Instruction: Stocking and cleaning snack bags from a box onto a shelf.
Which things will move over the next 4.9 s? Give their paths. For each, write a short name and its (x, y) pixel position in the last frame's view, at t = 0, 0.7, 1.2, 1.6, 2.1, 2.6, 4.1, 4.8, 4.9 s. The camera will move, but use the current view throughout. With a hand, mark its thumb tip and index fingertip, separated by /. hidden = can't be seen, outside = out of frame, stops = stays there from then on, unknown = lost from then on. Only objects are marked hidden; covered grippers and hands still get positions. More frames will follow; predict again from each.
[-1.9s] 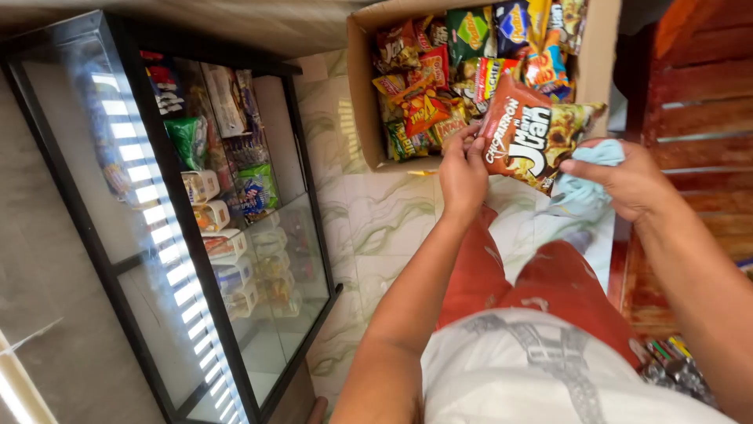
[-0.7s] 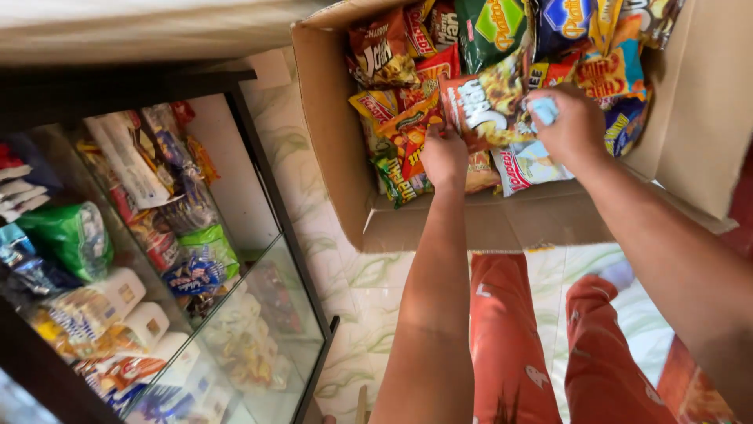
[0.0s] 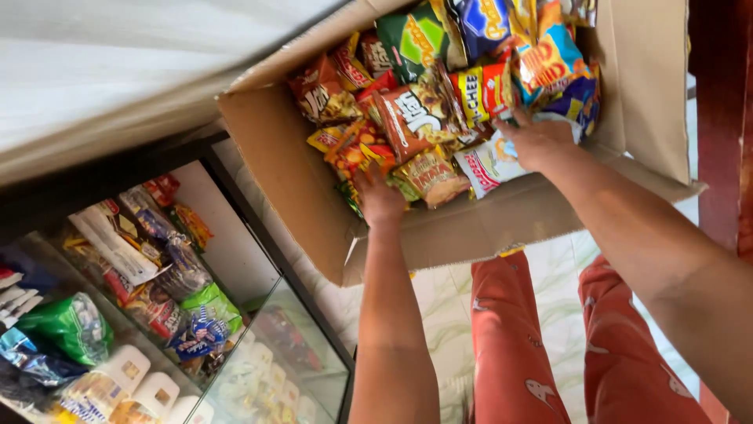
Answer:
light blue cloth: (553, 125) (546, 189) outside outside outside outside outside outside outside
left hand: (394, 187)/(371, 160) (473, 218)/(459, 198) outside outside outside outside outside outside outside
right hand: (515, 155)/(497, 125) (539, 199)/(535, 170) outside outside outside outside outside outside outside

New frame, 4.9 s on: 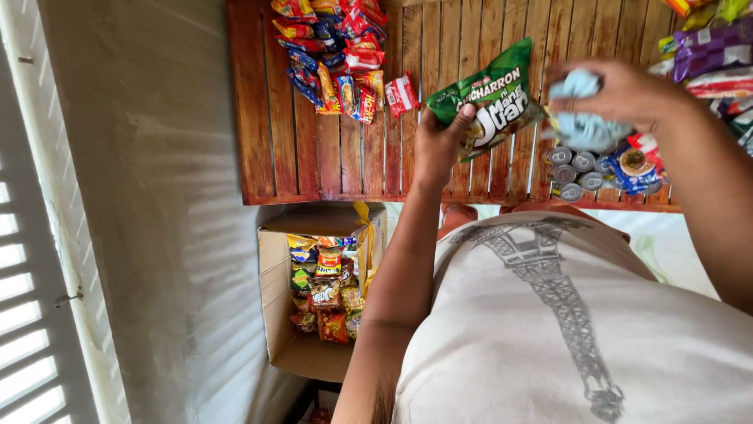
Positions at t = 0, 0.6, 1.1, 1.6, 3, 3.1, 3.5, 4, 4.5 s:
green Mang Juan snack bag: (485, 104) (503, 125) (490, 110) (507, 114) (524, 92) (538, 86) (485, 116) (475, 129) (497, 109)
light blue cloth: (582, 112) (571, 132) (580, 107) (563, 110) (583, 89) (589, 98) (556, 99) (494, 113) (489, 124)
left hand: (470, 108)/(461, 98) (498, 114)/(488, 95) (454, 91)/(451, 104) (510, 121)/(497, 102) (471, 139)/(464, 103) (486, 146)/(470, 103) (492, 137)/(486, 115) (490, 138)/(476, 117) (502, 136)/(488, 109)
right hand: (549, 99)/(545, 64) (538, 133)/(549, 112) (592, 71)/(583, 54) (539, 99)/(544, 80) (556, 76)/(564, 64) (565, 65)/(568, 59) (530, 84)/(563, 51) (510, 109)/(504, 84) (487, 139)/(484, 121)

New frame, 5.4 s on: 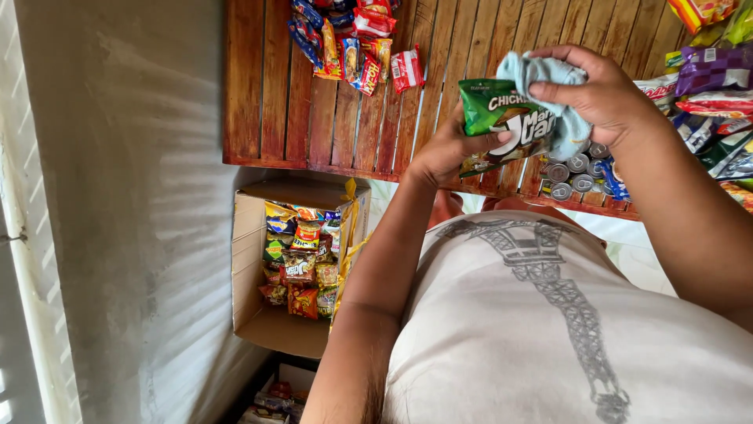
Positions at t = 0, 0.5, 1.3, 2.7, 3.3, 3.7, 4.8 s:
green Mang Juan snack bag: (506, 124) (489, 94) (472, 60) (475, 93) (484, 117) (462, 113) (461, 100)
light blue cloth: (549, 97) (562, 66) (491, 94) (524, 100) (533, 137) (519, 97) (525, 93)
left hand: (505, 133)/(500, 94) (491, 95)/(494, 85) (447, 69)/(476, 61) (505, 93)/(458, 77) (480, 116)/(444, 103) (432, 117)/(448, 107) (437, 103)/(443, 98)
right hand: (539, 83)/(534, 56) (580, 52)/(564, 44) (499, 114)/(501, 75) (508, 114)/(514, 85) (512, 143)/(518, 115) (520, 74)/(518, 65) (511, 99)/(513, 70)

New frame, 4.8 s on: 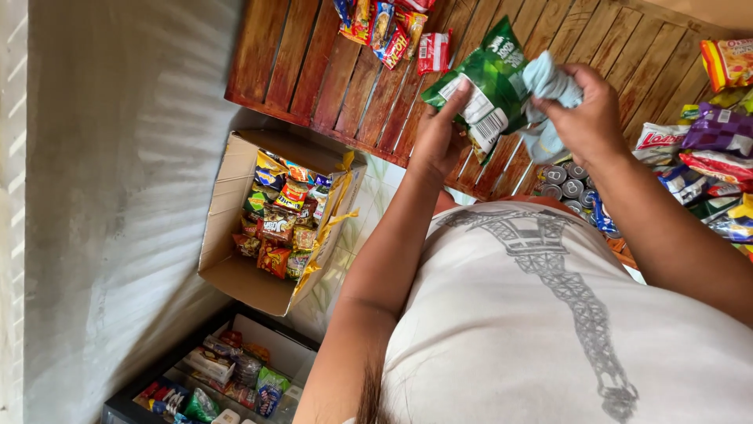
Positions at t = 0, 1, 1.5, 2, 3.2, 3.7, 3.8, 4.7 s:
green Mang Juan snack bag: (482, 91) (493, 68) (518, 73) (492, 83) (447, 69) (472, 84) (467, 92) (511, 113)
light blue cloth: (546, 100) (549, 108) (567, 100) (539, 88) (504, 119) (522, 119) (505, 119) (588, 134)
left hand: (459, 86)/(465, 84) (455, 80)/(470, 76) (461, 91)/(472, 98) (436, 98)/(441, 101) (406, 50)/(409, 41) (422, 68)/(424, 79) (426, 71)/(424, 87) (481, 83)/(488, 79)
right hand: (531, 103)/(541, 74) (549, 90)/(547, 77) (557, 95)/(559, 81) (540, 93)/(554, 85) (521, 83)/(514, 71) (518, 101)/(528, 92) (502, 111)/(509, 113) (570, 122)/(586, 108)

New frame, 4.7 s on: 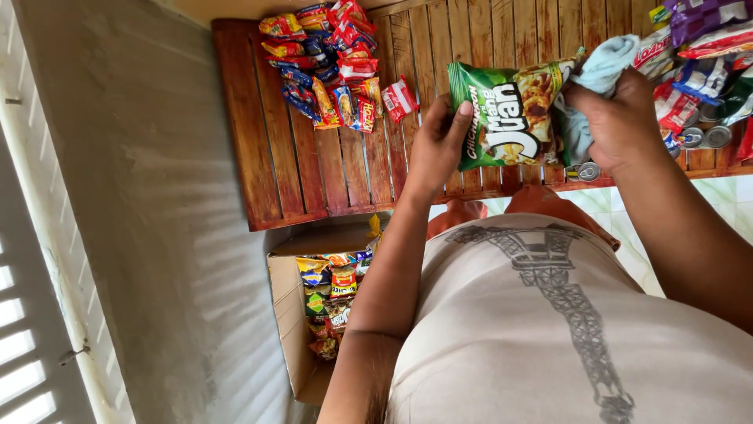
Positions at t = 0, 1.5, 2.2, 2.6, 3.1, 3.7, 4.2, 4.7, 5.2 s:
green Mang Juan snack bag: (508, 114) (506, 105) (504, 104) (528, 87) (506, 72) (509, 91) (498, 95) (518, 94) (516, 96)
light blue cloth: (592, 92) (593, 107) (545, 108) (589, 99) (572, 133) (566, 132) (594, 134) (580, 120) (579, 118)
left hand: (467, 107)/(470, 99) (462, 84)/(462, 98) (452, 84)/(454, 100) (462, 91)/(482, 95) (465, 96)/(472, 101) (460, 104)/(467, 117) (450, 102)/(451, 102) (460, 103)/(463, 104) (461, 96)/(467, 98)
right hand: (568, 91)/(574, 72) (594, 89)/(579, 74) (551, 93)/(553, 82) (576, 76)/(587, 64) (554, 125)/(556, 111) (560, 130)/(566, 118) (572, 124)/(564, 111) (564, 105)/(574, 87) (565, 105)/(576, 91)

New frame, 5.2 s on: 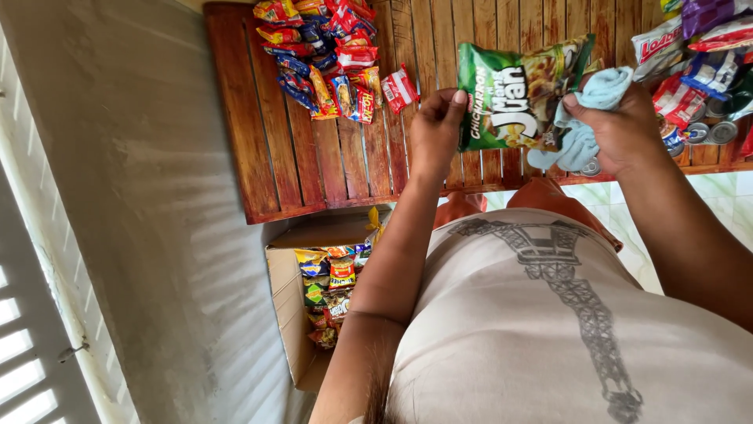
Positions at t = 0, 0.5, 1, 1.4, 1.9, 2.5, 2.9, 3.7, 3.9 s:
green Mang Juan snack bag: (520, 94) (498, 102) (497, 99) (499, 102) (492, 102) (496, 106) (499, 108) (494, 110) (491, 109)
light blue cloth: (585, 118) (562, 115) (564, 113) (563, 104) (555, 96) (532, 107) (566, 104) (568, 71) (558, 76)
left hand: (464, 94)/(469, 96) (446, 91)/(450, 92) (442, 93)/(445, 87) (446, 94)/(446, 88) (443, 96)/(445, 101) (452, 101)/(450, 103) (439, 103)/(442, 100) (446, 89)/(449, 96) (438, 87)/(444, 95)
right hand: (570, 105)/(582, 90) (543, 103)/(553, 100) (548, 95)/(553, 76) (544, 98)/(547, 78) (535, 88)/(546, 73) (543, 103)/(549, 99) (544, 96)/(558, 82) (552, 65)/(561, 68) (564, 68)/(560, 59)

